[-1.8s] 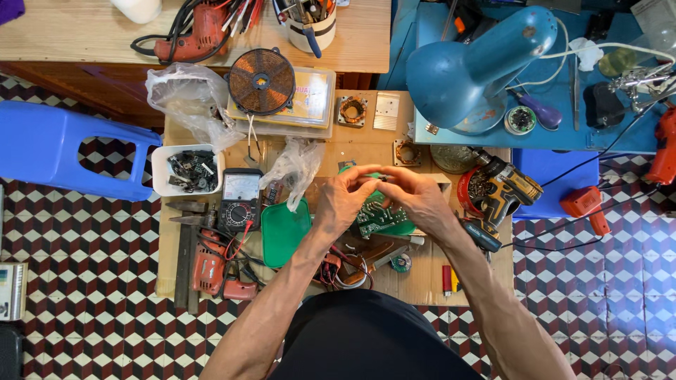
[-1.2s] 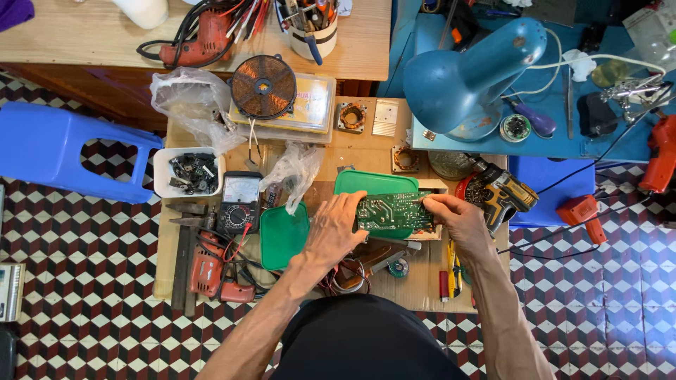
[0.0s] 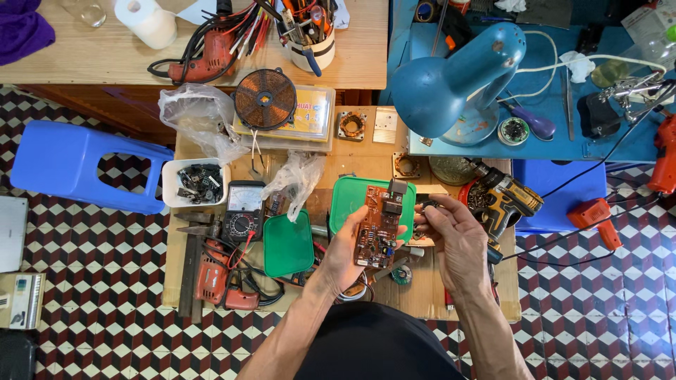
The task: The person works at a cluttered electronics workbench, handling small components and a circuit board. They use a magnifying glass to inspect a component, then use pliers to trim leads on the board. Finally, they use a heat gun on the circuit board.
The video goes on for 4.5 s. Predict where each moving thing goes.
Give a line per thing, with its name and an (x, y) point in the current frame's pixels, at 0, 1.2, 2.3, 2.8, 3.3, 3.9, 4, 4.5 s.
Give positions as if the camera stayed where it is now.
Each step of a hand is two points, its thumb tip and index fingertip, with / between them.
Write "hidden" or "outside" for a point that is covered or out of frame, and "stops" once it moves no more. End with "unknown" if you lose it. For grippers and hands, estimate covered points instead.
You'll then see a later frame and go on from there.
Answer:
orange and green circuit board: (380, 224) (402, 195) (395, 175) (394, 176) (394, 180) stops
small black electronic component with leads: (427, 206) (425, 186) (414, 166) (414, 167) (413, 170) (411, 172) stops
left hand: (364, 208)/(391, 206) (384, 179)/(398, 173) (376, 160)/(387, 153) (375, 161)/(386, 155) (376, 165)/(385, 160) stops
right hand: (434, 211)/(433, 197) (439, 193)/(440, 188) (427, 169)/(427, 165) (427, 170)/(427, 165) (426, 172)/(426, 167) (425, 174)/(424, 169) stops

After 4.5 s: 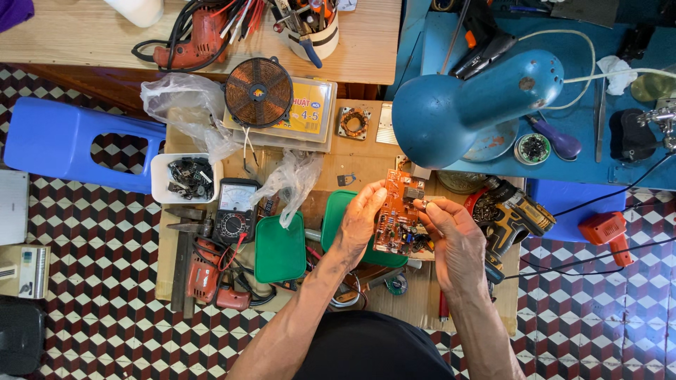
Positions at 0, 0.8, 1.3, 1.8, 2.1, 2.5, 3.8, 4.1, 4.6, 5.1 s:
orange and green circuit board: (399, 212) (398, 215) (397, 212) (403, 201) (405, 198) (405, 198) (392, 227) (390, 229) (384, 228) (380, 252)
small black electronic component with leads: (419, 204) (417, 210) (416, 210) (420, 203) (422, 201) (421, 201) (409, 192) (405, 191) (405, 194) (402, 203)
left hand: (381, 191)/(395, 183) (381, 192)/(395, 185) (384, 186)/(393, 181) (391, 178)/(398, 174) (395, 179)/(399, 171) (395, 179)/(403, 169) (378, 200)/(407, 200) (378, 204)/(401, 201) (372, 208)/(390, 208) (378, 200)/(386, 196)
right hand: (435, 208)/(436, 201) (434, 214)/(435, 206) (430, 217)/(433, 206) (434, 212)/(437, 199) (435, 212)/(438, 198) (436, 211)/(439, 198) (415, 194)/(420, 182) (406, 195)/(413, 184) (412, 199)/(418, 187) (406, 211)/(412, 200)

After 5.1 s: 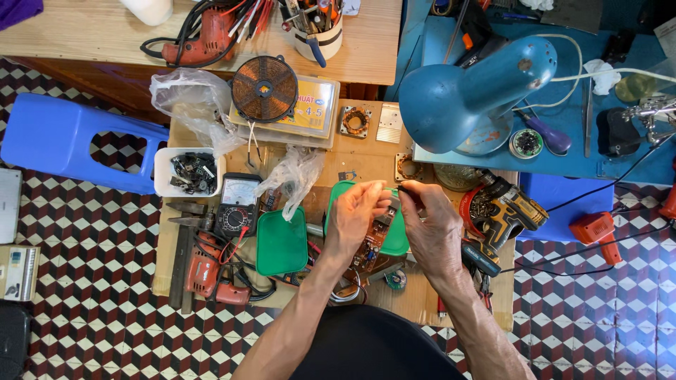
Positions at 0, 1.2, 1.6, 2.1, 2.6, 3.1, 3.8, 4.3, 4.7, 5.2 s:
small black electronic component with leads: (397, 188) (401, 186) (394, 205) (278, 213) (283, 269) (426, 315) (420, 185) (416, 155) (414, 153) (411, 151)
red and black needle-nose pliers: (485, 290) (485, 290) (485, 290) (485, 290) (485, 290) (496, 298) (478, 284) (434, 202) (432, 191) (431, 187)
left hand: (374, 187)/(381, 185) (382, 190)/(395, 186) (384, 198)/(394, 196) (267, 207)/(274, 203) (278, 269)/(279, 254) (418, 324)/(423, 297) (415, 192)/(417, 181) (415, 161)/(416, 154) (415, 158)/(416, 151) (410, 157)/(412, 151)
right hand: (401, 195)/(407, 184) (405, 194)/(408, 188) (397, 217)/(402, 208) (458, 309)/(455, 309) (428, 305)/(432, 298) (476, 302)/(498, 292) (464, 279)/(443, 272) (427, 210)/(405, 212) (425, 203)/(404, 208) (423, 199)/(403, 207)

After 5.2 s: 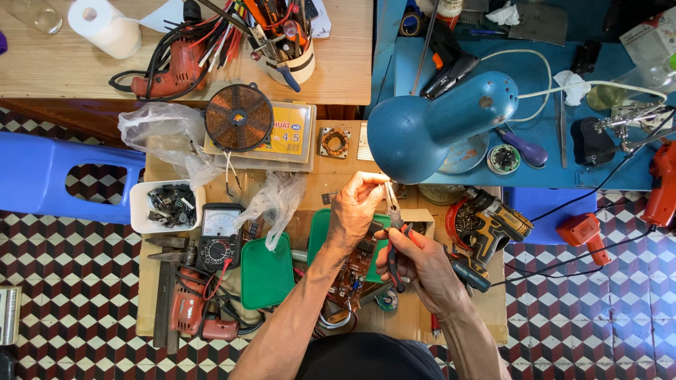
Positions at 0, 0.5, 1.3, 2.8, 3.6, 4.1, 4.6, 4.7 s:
right hand: (398, 231)/(380, 237) (396, 230)/(378, 236) (398, 228)/(381, 238) (397, 234)/(390, 251) stops

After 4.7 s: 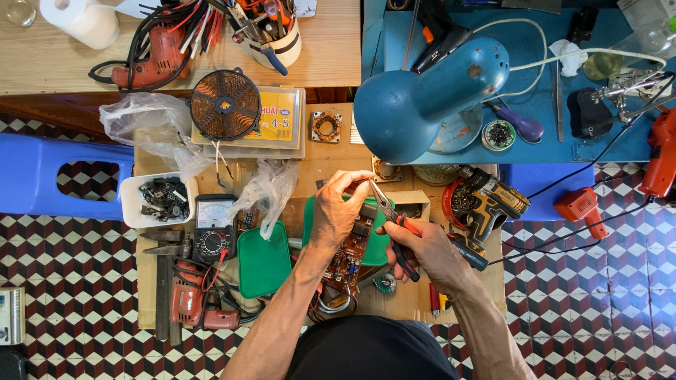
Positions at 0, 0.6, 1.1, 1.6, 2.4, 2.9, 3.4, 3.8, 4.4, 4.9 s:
small black electronic component with leads: (369, 179) (372, 177) (374, 178) (372, 179) (375, 181) (372, 181) (379, 187) stops
left hand: (368, 183)/(371, 175) (372, 183)/(375, 172) (372, 184)/(376, 173) (371, 184)/(375, 174) (373, 189)/(372, 175) (362, 183)/(364, 178) (372, 191)/(372, 187) (370, 191)/(372, 187) (373, 192)/(375, 188) (376, 191)/(378, 188)
right hand: (392, 224)/(380, 237) (394, 224)/(377, 230) (394, 224)/(378, 231) (394, 223)/(378, 233) (399, 222)/(384, 238) (399, 243)/(400, 230) (401, 233)/(403, 214) (400, 233)/(403, 214) (397, 233)/(400, 221) (397, 233)/(401, 225)

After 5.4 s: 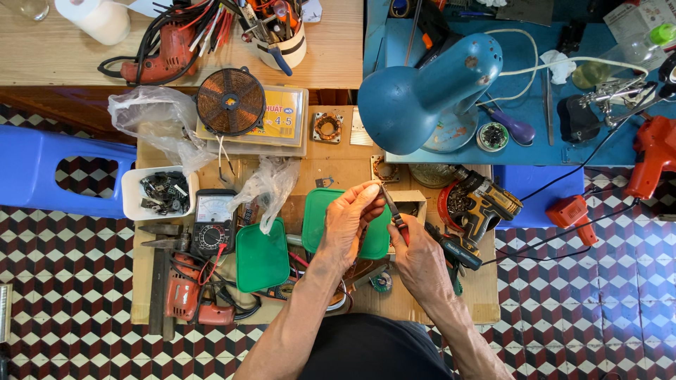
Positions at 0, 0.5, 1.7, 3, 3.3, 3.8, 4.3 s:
small black electronic component with leads: (379, 186) (378, 182) (375, 183) (384, 188) (374, 187) (378, 219) (367, 237)
red and black needle-nose pliers: (399, 223) (398, 222) (391, 226) (397, 232) (393, 239) (490, 288) hidden
left hand: (372, 189)/(378, 185) (370, 188)/(375, 181) (367, 188)/(374, 182) (375, 193)/(383, 187) (365, 191)/(371, 185) (369, 229)/(374, 214) (365, 245)/(360, 233)
right hand: (392, 228)/(396, 223) (391, 228)/(399, 214) (390, 227)/(377, 234) (399, 231)/(382, 241) (409, 244)/(389, 245) (480, 287)/(478, 288) (435, 274)/(430, 268)

